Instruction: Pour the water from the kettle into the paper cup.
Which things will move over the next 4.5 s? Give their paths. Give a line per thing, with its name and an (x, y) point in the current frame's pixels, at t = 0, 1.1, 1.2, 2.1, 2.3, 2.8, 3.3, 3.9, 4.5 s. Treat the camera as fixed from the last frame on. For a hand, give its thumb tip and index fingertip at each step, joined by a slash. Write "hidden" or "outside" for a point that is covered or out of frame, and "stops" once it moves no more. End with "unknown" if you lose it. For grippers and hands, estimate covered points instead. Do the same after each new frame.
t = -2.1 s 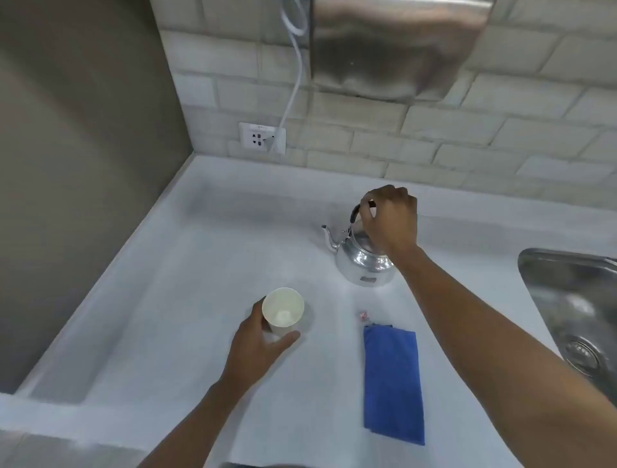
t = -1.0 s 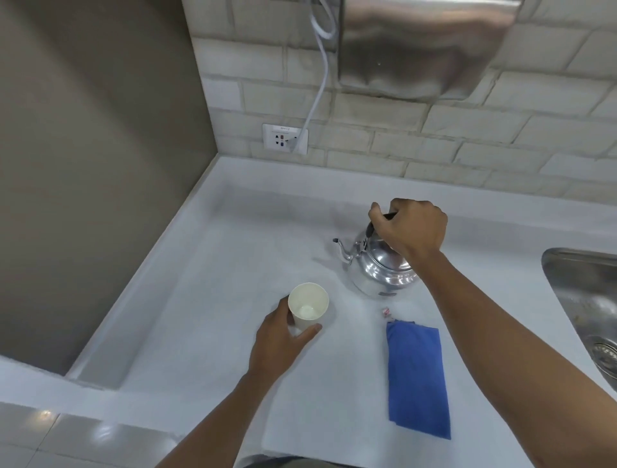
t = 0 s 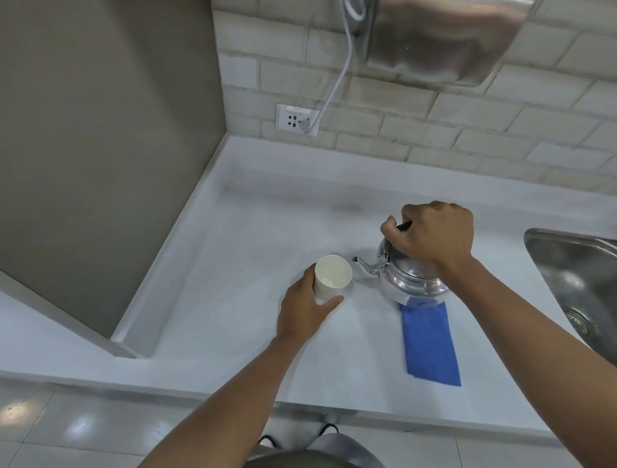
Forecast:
silver metal kettle with black handle: (414, 276) (408, 270) (408, 270) (405, 264) stops
right hand: (399, 219)/(422, 232) (383, 218)/(406, 231) (382, 218)/(405, 230) (373, 218)/(396, 229) stops

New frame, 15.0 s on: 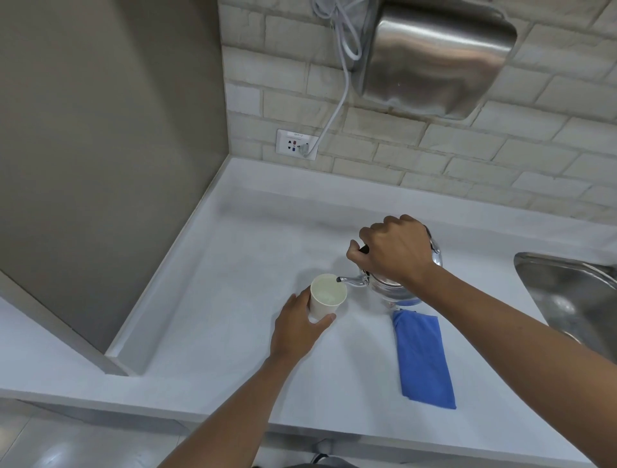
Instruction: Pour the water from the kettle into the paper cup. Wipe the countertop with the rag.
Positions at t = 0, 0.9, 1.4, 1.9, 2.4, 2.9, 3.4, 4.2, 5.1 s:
silver metal kettle with black handle: (400, 275) (385, 262) (386, 247) (387, 255) (388, 254) (391, 248) stops
blue folded rag: (424, 358) (424, 358) (424, 358) (424, 358) (424, 358) (424, 358) (424, 357) (388, 375) (380, 404)
left hand: (336, 315)/(317, 294) (337, 317)/(318, 291) (338, 317)/(322, 293) (338, 317)/(323, 295) (339, 316)/(325, 294) (337, 320)/(317, 287) (315, 350)/(293, 314) (306, 360)/(292, 326) (307, 359)/(292, 323)
right hand: (365, 237)/(385, 250) (377, 211)/(396, 226) (385, 201)/(404, 215) (391, 203)/(402, 220) (390, 201)/(402, 218) (400, 243)/(397, 235) (407, 332)/(416, 315) (367, 350)/(382, 326) (358, 387)/(367, 355)

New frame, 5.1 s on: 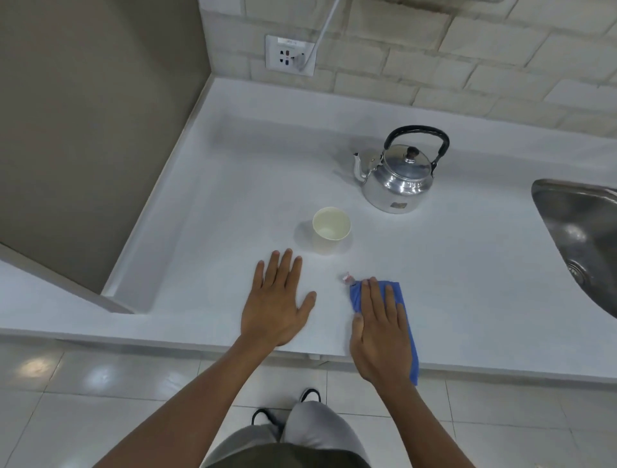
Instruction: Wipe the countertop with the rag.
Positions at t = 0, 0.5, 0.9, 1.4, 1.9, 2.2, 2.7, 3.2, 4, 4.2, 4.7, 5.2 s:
blue folded rag: (384, 331) (356, 321) (387, 282) (418, 263) (418, 267) (396, 257) (378, 240) (373, 235) (328, 191) (327, 194) (320, 184) (311, 174)
left hand: (311, 293)/(294, 258) (303, 288)/(293, 259) (309, 283)/(288, 256) (308, 279)/(291, 252) (308, 280)/(291, 253) (302, 264)/(290, 248) (292, 246)/(279, 224) (293, 246)/(279, 223) stops
right hand: (362, 316)/(371, 287) (331, 311)/(336, 281) (365, 266)/(374, 239) (399, 248)/(405, 224) (403, 251)/(401, 228) (377, 244)/(373, 223) (360, 232)/(357, 216) (357, 232)/(352, 216) (311, 189)/(300, 175) (311, 198)/(299, 182) (304, 183)/(296, 168) (296, 170)/(287, 154)

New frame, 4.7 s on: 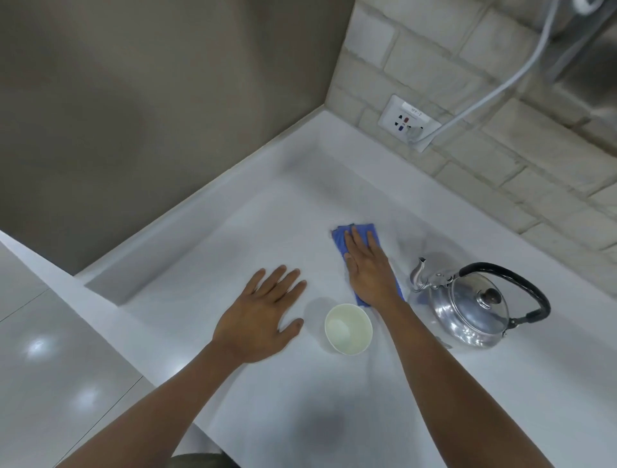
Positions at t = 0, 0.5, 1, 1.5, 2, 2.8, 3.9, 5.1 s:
blue folded rag: (367, 264) (363, 249) (370, 255) (335, 259) (343, 262) (320, 259) (307, 259) (309, 243)
left hand: (299, 317)/(300, 280) (299, 317)/(299, 279) (299, 317)/(300, 279) (298, 316)/(298, 281) (302, 293)/(311, 275) (335, 278)/(351, 260) (329, 269)/(343, 248) (329, 244)/(341, 221)
right hand: (351, 254)/(351, 233) (350, 237)/(351, 215) (358, 244)/(358, 222) (348, 247)/(343, 225) (400, 344)/(400, 320) (370, 377)/(382, 355) (370, 375)/(380, 352) (368, 371)/(377, 347)

